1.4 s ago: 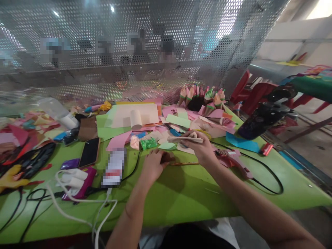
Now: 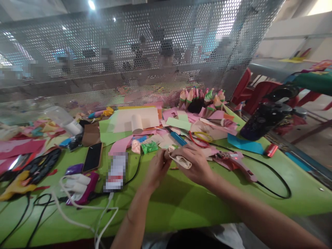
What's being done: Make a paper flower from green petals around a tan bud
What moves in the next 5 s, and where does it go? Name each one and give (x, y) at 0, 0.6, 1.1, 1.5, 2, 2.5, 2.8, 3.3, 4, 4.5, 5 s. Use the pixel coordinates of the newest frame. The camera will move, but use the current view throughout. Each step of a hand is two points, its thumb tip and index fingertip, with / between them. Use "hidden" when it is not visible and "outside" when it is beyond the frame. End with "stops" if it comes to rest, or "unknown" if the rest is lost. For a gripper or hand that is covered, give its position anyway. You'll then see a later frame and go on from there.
tan paper piece: (181, 161) (178, 154) (178, 155) (175, 156) hidden hidden hidden hidden hidden hidden hidden
left hand: (168, 160)/(170, 155) (171, 160)/(172, 159) (174, 162)/(173, 160) (175, 162)/(171, 163) (175, 163)/(171, 161) (175, 163)/(170, 153) (176, 166)/(171, 156) (175, 163)/(171, 156) (177, 168)/(171, 159) (177, 167)/(174, 158) (176, 165)/(169, 158)
right hand: (177, 160)/(171, 159) (173, 157)/(172, 161) (177, 155)/(178, 155) (176, 156)/(172, 156) (173, 161)/(167, 158) (171, 165)/(166, 158) (172, 165)/(168, 163) (172, 165)/(166, 160) (169, 167)/(166, 165) (167, 171)/(163, 163) (170, 166)/(167, 163)

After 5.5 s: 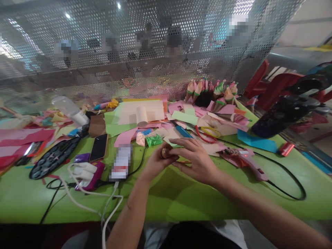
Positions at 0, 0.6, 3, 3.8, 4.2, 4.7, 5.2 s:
tan paper bud: (167, 152) (166, 153) (141, 143) (137, 144) (137, 144) (149, 140) (152, 143)
tan paper piece: hidden hidden (163, 137) (162, 133) (153, 129) (161, 135) (164, 136)
left hand: (181, 159)/(175, 150) (182, 159)/(174, 153) (152, 137)/(147, 141) (146, 137)/(142, 143) (146, 137)/(143, 141) (160, 140)/(155, 136) (167, 146)/(161, 141)

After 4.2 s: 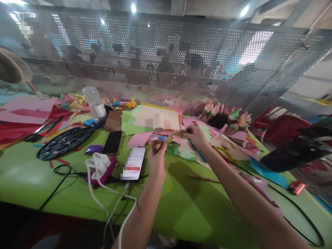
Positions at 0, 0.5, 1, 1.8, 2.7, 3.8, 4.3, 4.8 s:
tan paper bud: (157, 146) (168, 145) (173, 149) hidden (167, 146) (177, 154) (178, 154) (184, 159)
tan paper piece: (175, 136) (186, 143) (190, 145) (188, 148) (186, 146) (187, 150) (184, 151) hidden
left hand: (168, 142)/(163, 144) (181, 148)/(175, 143) (189, 155)/(181, 149) unknown
right hand: (182, 133)/(186, 134) (191, 144)/(196, 143) (184, 150)/(187, 147) (187, 151)/(186, 145) (185, 150)/(186, 147) (187, 154)/(183, 156) (181, 160)/(178, 159) (186, 161)/(186, 163)

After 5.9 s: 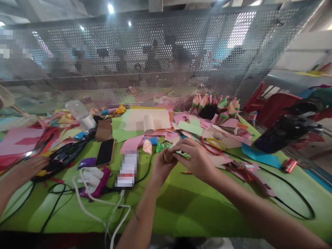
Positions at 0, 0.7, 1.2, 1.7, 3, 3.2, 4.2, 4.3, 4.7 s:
right hand: (175, 152)/(169, 154) (168, 165)/(166, 160) (176, 161)/(168, 153) (176, 165)/(169, 158) (175, 167)/(172, 162) (177, 166)/(173, 162) (180, 164)/(174, 160) (179, 165)/(174, 162) (180, 165)/(174, 164)

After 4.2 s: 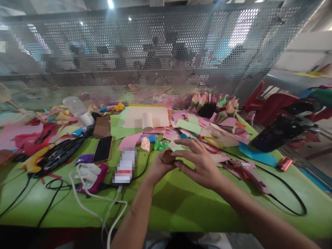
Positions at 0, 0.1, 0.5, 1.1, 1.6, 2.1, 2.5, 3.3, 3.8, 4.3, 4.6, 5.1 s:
tan paper bud: (168, 157) (169, 157) (168, 156) (169, 158) (167, 158) (156, 147) (154, 147) (164, 150) stops
left hand: (183, 166)/(174, 159) (183, 166)/(174, 159) (184, 164)/(173, 160) (183, 167)/(174, 160) (184, 167)/(173, 162) (172, 150)/(163, 146) (166, 147)/(162, 146) (180, 153)/(173, 147) (180, 153)/(173, 146) (178, 153)/(171, 146) stops
right hand: (177, 162)/(171, 157) (176, 162)/(171, 159) (177, 162)/(171, 161) (174, 163)/(169, 160) (176, 163)/(171, 163) (180, 151)/(175, 145) (184, 152)/(180, 153) (176, 156)/(173, 154) (175, 156)/(177, 156) (176, 157)/(175, 155) (177, 156)/(176, 153) (175, 155)/(173, 152)

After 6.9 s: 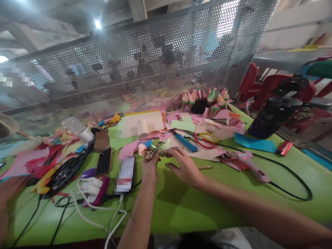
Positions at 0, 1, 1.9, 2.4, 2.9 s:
tan paper bud: (148, 155) (156, 156) (162, 160) (154, 155) (159, 158)
light green paper petal: (162, 147) (167, 151) (170, 154) (166, 151) (169, 154)
left hand: (160, 151)/(156, 151) (170, 156)/(162, 150) (172, 163)/(169, 153) (166, 154)/(161, 151) (172, 157)/(165, 153)
right hand: (169, 163)/(162, 153) (168, 158)/(165, 149) (174, 160)/(170, 154) (172, 156)/(166, 147) (169, 159)/(166, 152)

